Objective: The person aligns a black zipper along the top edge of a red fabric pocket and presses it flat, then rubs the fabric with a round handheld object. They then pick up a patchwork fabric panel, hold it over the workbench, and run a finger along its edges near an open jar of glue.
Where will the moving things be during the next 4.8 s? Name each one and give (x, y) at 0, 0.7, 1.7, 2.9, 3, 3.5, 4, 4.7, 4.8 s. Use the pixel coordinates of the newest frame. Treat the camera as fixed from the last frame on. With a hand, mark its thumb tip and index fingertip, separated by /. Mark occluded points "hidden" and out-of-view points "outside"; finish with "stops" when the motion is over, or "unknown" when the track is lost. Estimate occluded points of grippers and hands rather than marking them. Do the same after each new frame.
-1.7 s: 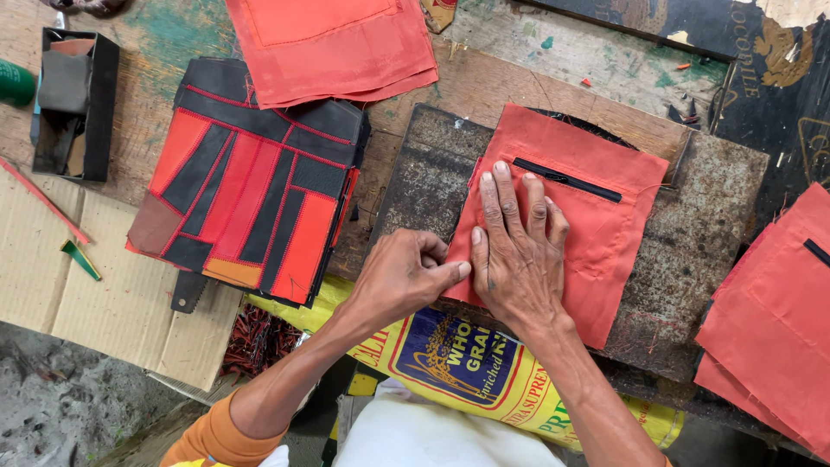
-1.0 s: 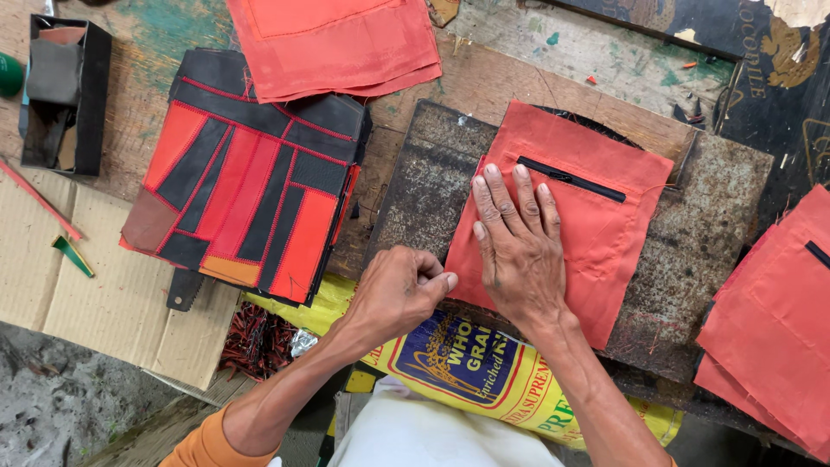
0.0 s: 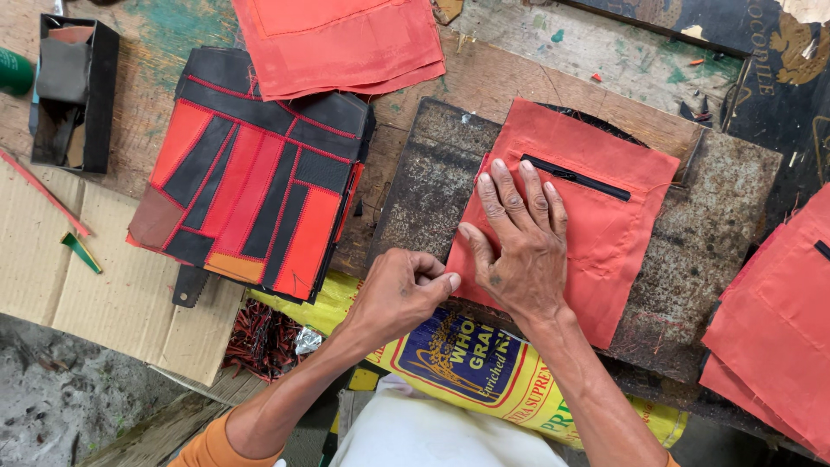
red zippered lining panel with patchwork back: (565, 221) (564, 219) (575, 234) (575, 234) (575, 234) (575, 234) (553, 211) (542, 206) (544, 208)
left hand: (455, 277)/(441, 288) (451, 280)/(436, 292) (542, 290)/(547, 206) (474, 245)/(464, 198) (461, 220)/(436, 167) (455, 195)/(461, 163) (534, 237)/(559, 192) (533, 257)/(571, 214) (547, 263)/(574, 218)
right hand: (465, 227)/(484, 178) (452, 245)/(485, 175) (404, 345)/(417, 307) (620, 293)/(666, 252) (620, 282)/(658, 237) (613, 254)/(640, 216) (567, 287)/(622, 232) (566, 292)/(610, 250) (565, 292)/(609, 251)

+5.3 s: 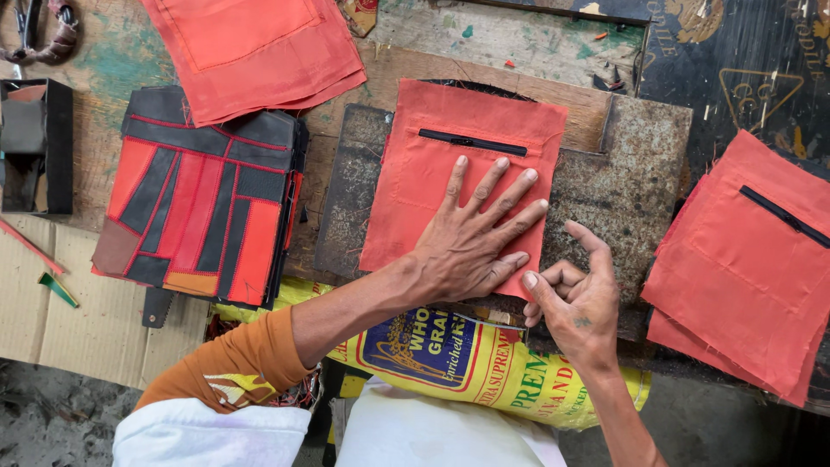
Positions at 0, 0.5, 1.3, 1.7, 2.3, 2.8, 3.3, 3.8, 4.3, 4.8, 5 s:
round-topped orange pressing tool: hidden hidden hidden outside outside outside (540, 300) (542, 194) (509, 279) (535, 286) (472, 210)
left hand: (525, 261)/(542, 201) (528, 273)/(542, 199) (542, 337)/(545, 250) (470, 330)/(442, 235) outside (500, 15)/outside (544, 302)/(575, 248) (558, 231)/(556, 173) (524, 296)/(538, 244) (547, 294)/(556, 244) (492, 246)/(478, 199)
right hand: (528, 275)/(568, 227) (530, 279)/(573, 215) (573, 224)/(620, 168) (517, 267)/(559, 155) (510, 299)/(553, 162) (558, 200)/(608, 131) (537, 131)/(584, 63) (535, 134)/(578, 71) (537, 132)/(584, 70) (545, 131)/(585, 72) (547, 132)/(585, 75)

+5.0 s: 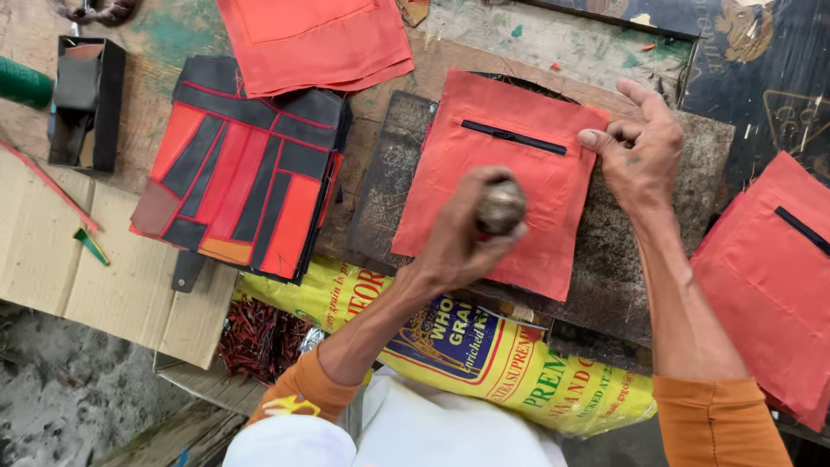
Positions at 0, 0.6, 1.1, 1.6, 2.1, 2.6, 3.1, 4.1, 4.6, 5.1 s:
red zippered lining panel with patchwork back: (501, 183) (509, 182) (506, 184) (505, 186) (512, 175) (507, 176) (518, 226) (510, 222) stops
round-topped orange pressing tool: (499, 209) (434, 209) (495, 267) (399, 257) (426, 197) (443, 137) (425, 279) (442, 180) (432, 155) (453, 124)
left hand: (517, 246)/(507, 198) (456, 246)/(440, 198) (508, 295)/(515, 237) (439, 265)/(424, 211) (451, 227)/(437, 174) (471, 161)/(451, 107) (452, 297)/(442, 244) (470, 209)/(450, 152) (461, 181)/(441, 132) (485, 153)/(470, 99)
right hand: (577, 140)/(621, 87) (586, 142)/(627, 94) (589, 140)/(631, 95) (585, 139)/(632, 94) (542, 155)/(622, 90) (543, 152)/(595, 95) (549, 208)/(599, 143) (474, 230)/(508, 159) (466, 232)/(506, 157) (458, 234)/(513, 155)

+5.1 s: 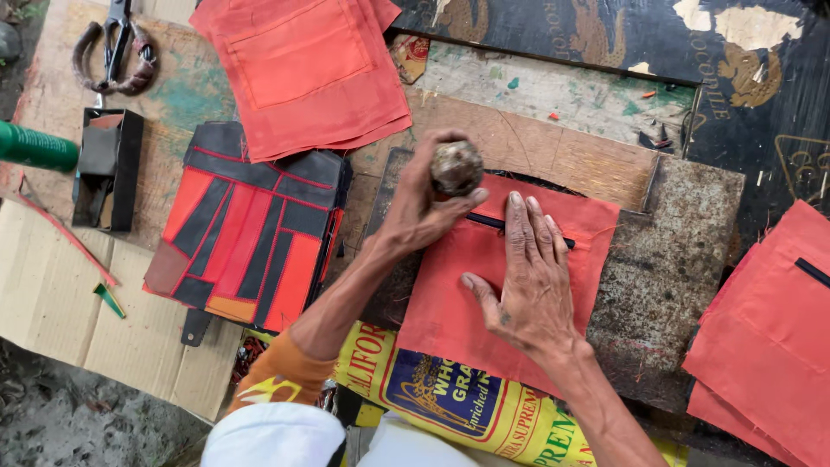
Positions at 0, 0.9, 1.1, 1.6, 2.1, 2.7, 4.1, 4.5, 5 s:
red zippered lining panel with patchwork back: (510, 282) (508, 278) (496, 281) (507, 286) (487, 291) (484, 287) (473, 281) (477, 287) (481, 286)
round-topped orange pressing tool: (455, 169) (568, 192) (470, 176) (524, 178) (422, 161) (576, 191) (587, 282) (596, 222) (594, 208)
left hand: (488, 197)/(471, 145) (569, 220)/(576, 156) (495, 208)/(485, 154) (535, 209)/(538, 152) (456, 189)/(431, 135) (586, 230)/(596, 168) (551, 328)/(604, 296) (583, 266)/(624, 210) (580, 242)/(611, 188)
right hand: (463, 277)/(516, 200) (510, 278)/(605, 211) (498, 280)/(584, 205) (476, 316)/(499, 269) (546, 265)/(586, 212) (489, 295)/(490, 258) (458, 316)/(462, 288) (450, 293)/(467, 254) (465, 281)/(486, 240)

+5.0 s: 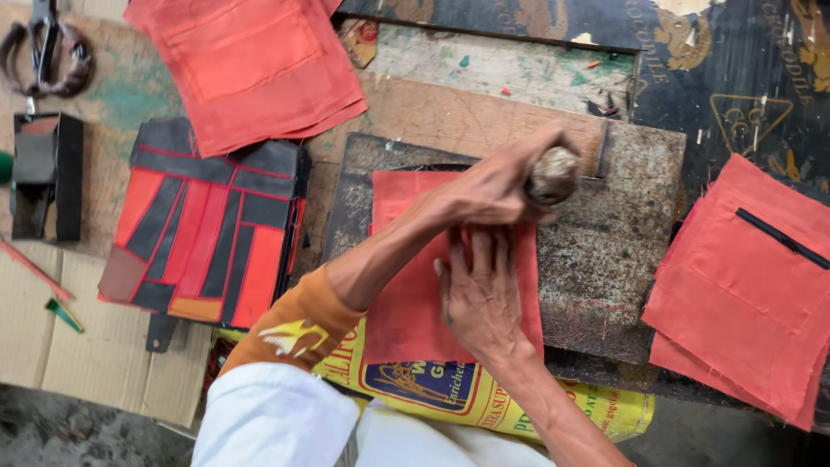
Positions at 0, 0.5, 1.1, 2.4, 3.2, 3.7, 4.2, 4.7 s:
red zippered lining panel with patchwork back: (454, 267) (459, 263) (454, 266) (453, 265) (501, 264) (493, 242) (487, 254) (674, 214)
round-topped orange pressing tool: (551, 178) (403, 168) (545, 170) (474, 49) stops
left hand: (544, 214)/(568, 159) (429, 205)/(420, 148) (545, 212)/(568, 155) (519, 79)/outside (452, 265)/(461, 201) (431, 228)/(447, 202) (437, 232)/(445, 175) (521, 195)/(517, 128)
right hand: (438, 264)/(455, 222) (447, 258)/(460, 206) (445, 267)/(454, 234) (559, 199)/(576, 156) (561, 235)/(616, 142) (595, 250)/(636, 207) (613, 298)/(621, 257) (689, 272)/(725, 237)

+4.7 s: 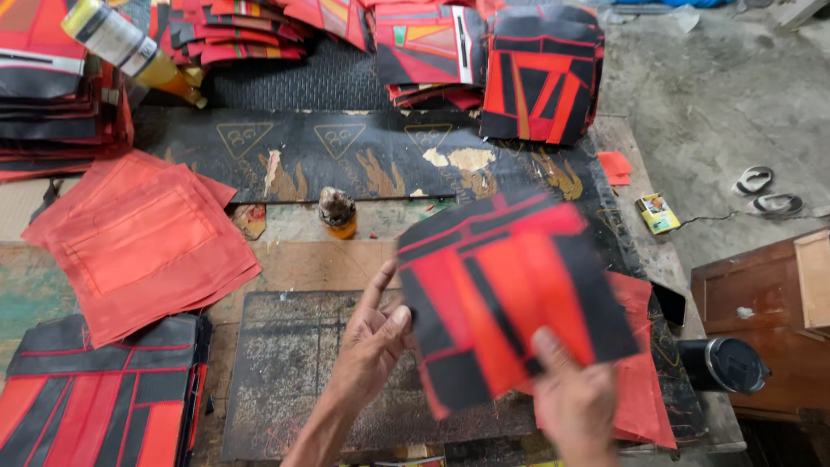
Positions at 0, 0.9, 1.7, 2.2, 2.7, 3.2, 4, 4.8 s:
red zippered lining panel with patchwork back: (514, 298) (549, 136) (549, 136) (549, 136) (549, 136) (549, 136) (549, 136) hidden
stack of red zippered panels with patchwork backs: (628, 370) (628, 370) (621, 337) (590, 353) (591, 353) (574, 313) (563, 260) (539, 92)
left hand: (408, 311)/(395, 259) (431, 364)/(434, 333) (537, 372)/(548, 331) (511, 413)/(527, 382) (512, 425)/(528, 395) (484, 332)/(506, 327) (450, 330)/(433, 265) (372, 215)/(319, 171)
right hand: (550, 340)/(565, 306) (622, 388)/(661, 355) (728, 397)/(746, 363) (660, 448)/(699, 433) (651, 442)/(678, 425) (605, 413)/(620, 383) (587, 287)/(609, 249) (498, 340)/(496, 365)

